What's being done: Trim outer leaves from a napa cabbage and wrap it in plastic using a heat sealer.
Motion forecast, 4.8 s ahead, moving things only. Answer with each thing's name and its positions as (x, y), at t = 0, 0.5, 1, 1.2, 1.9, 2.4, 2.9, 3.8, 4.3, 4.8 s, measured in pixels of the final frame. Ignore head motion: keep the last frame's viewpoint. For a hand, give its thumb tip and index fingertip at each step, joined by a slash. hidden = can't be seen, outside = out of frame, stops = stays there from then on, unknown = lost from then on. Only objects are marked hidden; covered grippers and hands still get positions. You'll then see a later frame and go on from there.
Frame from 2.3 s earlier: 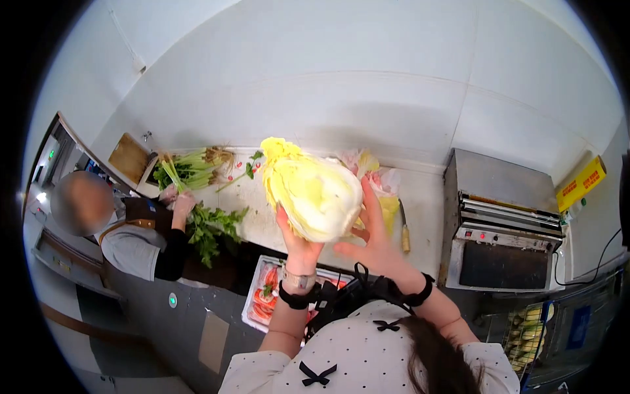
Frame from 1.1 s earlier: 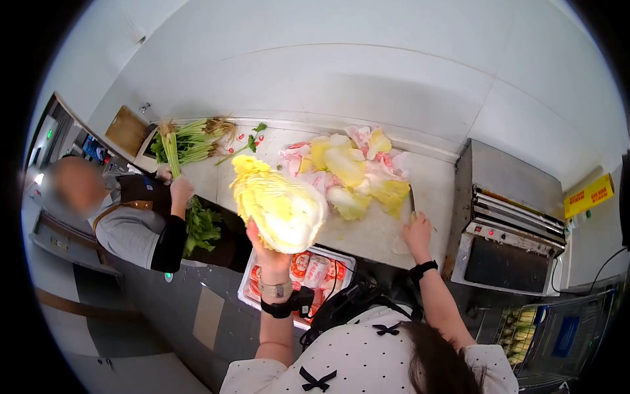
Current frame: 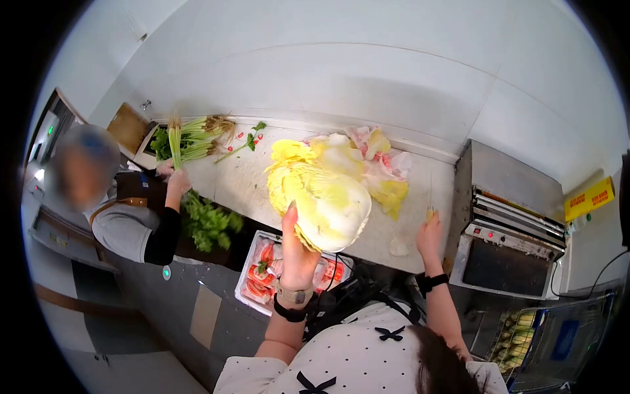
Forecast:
napa cabbage head: (319, 197) (331, 198) (335, 194) (324, 193) (320, 201) (312, 207) (321, 205) (323, 197) (327, 204) (341, 218)
wooden-handled knife: (431, 203) (424, 216) stops
left hand: (291, 207)/(306, 187) (313, 204)/(309, 187) (299, 238)/(323, 194) (287, 229)/(311, 184) (292, 232)/(311, 192) (281, 234)/(295, 195) (287, 226)/(306, 192) (308, 221)/(316, 195) (316, 217)/(325, 206) (329, 229)/(330, 218)
right hand: (421, 222)/(434, 208) (380, 230)/(399, 187) (361, 243)/(387, 184) (358, 246)/(396, 187) (374, 232)/(380, 221) (364, 265)/(367, 261) (398, 199)/(397, 189) (357, 212)/(365, 193) (347, 211)/(354, 207) (348, 231)/(359, 229)

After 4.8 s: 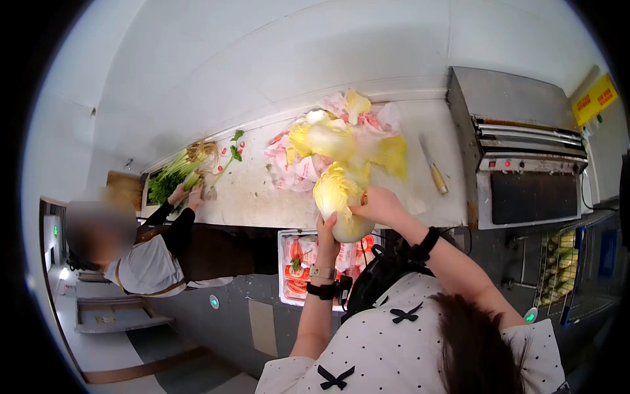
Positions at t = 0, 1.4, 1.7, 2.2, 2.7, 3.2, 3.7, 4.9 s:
napa cabbage head: (342, 199) (370, 186) (371, 186) (367, 198) (356, 190) (358, 183) stops
small yellow cabbage leaf scrap: hidden hidden (376, 200) (375, 172) (398, 166) stops
left hand: (333, 215)/(332, 202) (363, 189)/(355, 184) (360, 191)/(352, 182) (350, 198)/(351, 188) (343, 194)/(346, 189) (362, 187)/(340, 176) (351, 191)/(338, 179) (352, 197)/(346, 185)
right hand: (351, 212)/(363, 205) (375, 189)/(379, 187) (372, 192)/(375, 191) (373, 163)/(374, 160) (363, 179)/(368, 156) (371, 218)/(369, 198) (371, 215)/(369, 196) (367, 220)/(359, 200)

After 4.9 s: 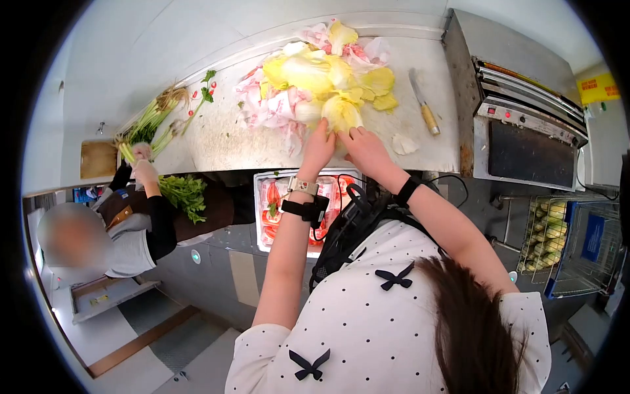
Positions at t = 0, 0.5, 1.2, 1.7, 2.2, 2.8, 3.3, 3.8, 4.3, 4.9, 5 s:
napa cabbage head: (342, 118) (339, 119) (339, 120) (336, 118) (342, 118) (357, 116) (369, 122) (366, 119) (370, 116) (380, 122) (381, 122)
left hand: (332, 132)/(325, 118) (335, 131)/(325, 123) (337, 129)/(325, 128) (334, 127)/(323, 125) (335, 131)/(331, 127) (348, 122)/(346, 128) (349, 137)/(347, 118) (357, 142)/(349, 124) (380, 146)/(352, 114) (371, 134)/(351, 120) (374, 134)/(356, 123)
right hand: (349, 157)/(341, 134) (345, 151)/(355, 135) (340, 144)/(350, 142) (338, 145)/(346, 139) (350, 135)/(354, 127) (358, 135)/(366, 134) (384, 132)/(382, 129) (370, 151)/(378, 137) (375, 113)/(380, 116) (383, 115)/(385, 114) (384, 117)/(386, 113)

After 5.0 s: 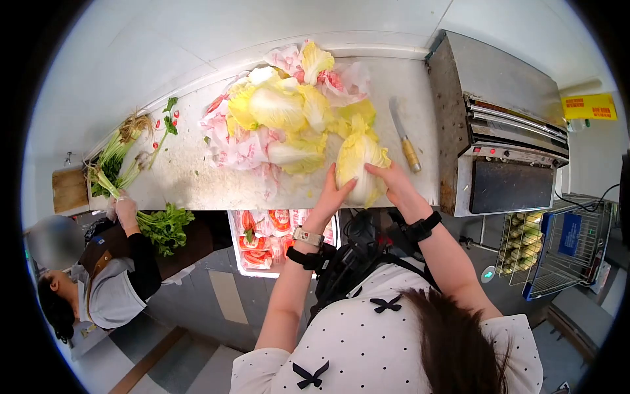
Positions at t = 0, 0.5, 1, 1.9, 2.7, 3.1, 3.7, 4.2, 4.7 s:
napa cabbage head: (362, 166) (365, 175) (364, 174) (361, 175) (364, 177) (361, 179) (349, 159) (374, 163) (375, 165)
large cabbage leaf: hidden hidden hidden (340, 168) (349, 179) (325, 169) (319, 184) (333, 200) (320, 202)
left hand: (355, 181)/(334, 163) (364, 199)/(332, 166) (358, 176)/(343, 150) (326, 156)/(326, 156) (358, 157)/(347, 146) (319, 160)/(320, 156) (304, 177)/(306, 172) (316, 195)/(315, 183) (307, 203)/(300, 192)
right hand: (366, 164)/(368, 156) (370, 175)/(373, 163) (366, 187)/(373, 169) (369, 190)/(375, 171) (372, 188)/(376, 172) (369, 188)/(376, 168) (340, 176)/(344, 137) (371, 166)/(401, 141) (379, 162)/(404, 150)

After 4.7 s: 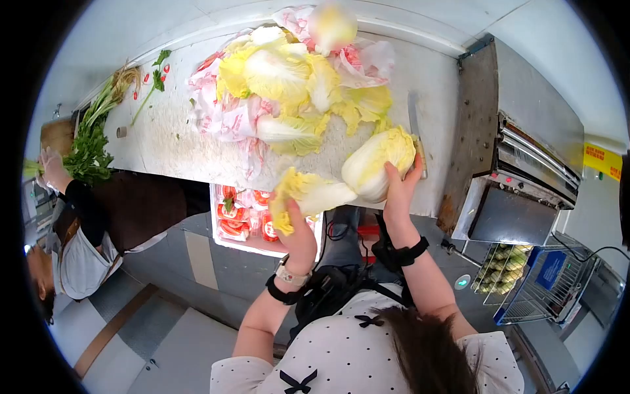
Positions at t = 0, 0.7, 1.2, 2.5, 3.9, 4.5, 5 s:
napa cabbage head: (379, 164) (381, 168) (385, 168) (364, 174) (334, 175) (324, 177) (235, 202)
large cabbage leaf: (308, 196) (309, 212) (212, 152) (253, 110) stops
large cabbage leaf: hidden hidden hidden hidden (335, 170) (414, 162) (416, 110)
left hand: (293, 200)/(287, 184) (309, 221)/(306, 207) (223, 166)/(214, 153) (381, 196)/(352, 142) (317, 187)/(283, 162) (298, 176)/(285, 161) (168, 216)/(194, 145)
right hand: (385, 164)/(416, 154) (385, 160)/(411, 155) (395, 165)/(412, 152) (369, 160)/(366, 149) (366, 184)/(370, 154) (389, 169)/(394, 153) (398, 143)/(388, 126)

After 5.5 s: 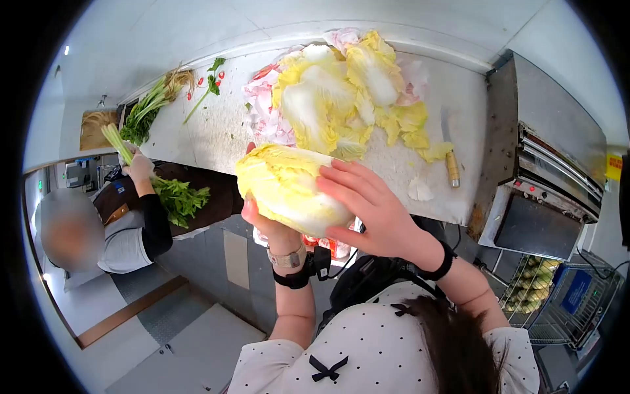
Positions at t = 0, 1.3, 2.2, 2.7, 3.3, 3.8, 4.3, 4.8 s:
napa cabbage head: (295, 189) (324, 198) (299, 198) (299, 200) (307, 201) (301, 206) (313, 177) (315, 177)
small white cabbage leaf scrap: hidden (364, 257) (385, 170) (393, 128) stops
left hand: (236, 199)/(254, 148) (262, 183)/(295, 155) (231, 201)/(265, 137) (233, 202)/(269, 141) (230, 209)/(271, 144) (227, 216)/(266, 146) (290, 213)/(294, 159) (317, 205)/(296, 165)
right hand: (337, 228)/(325, 182) (375, 249)/(373, 243) (375, 130)/(388, 89) (338, 205)/(347, 188) (346, 192)/(350, 187) (345, 224)/(350, 161) (338, 232)/(358, 160) (358, 200)/(363, 157)

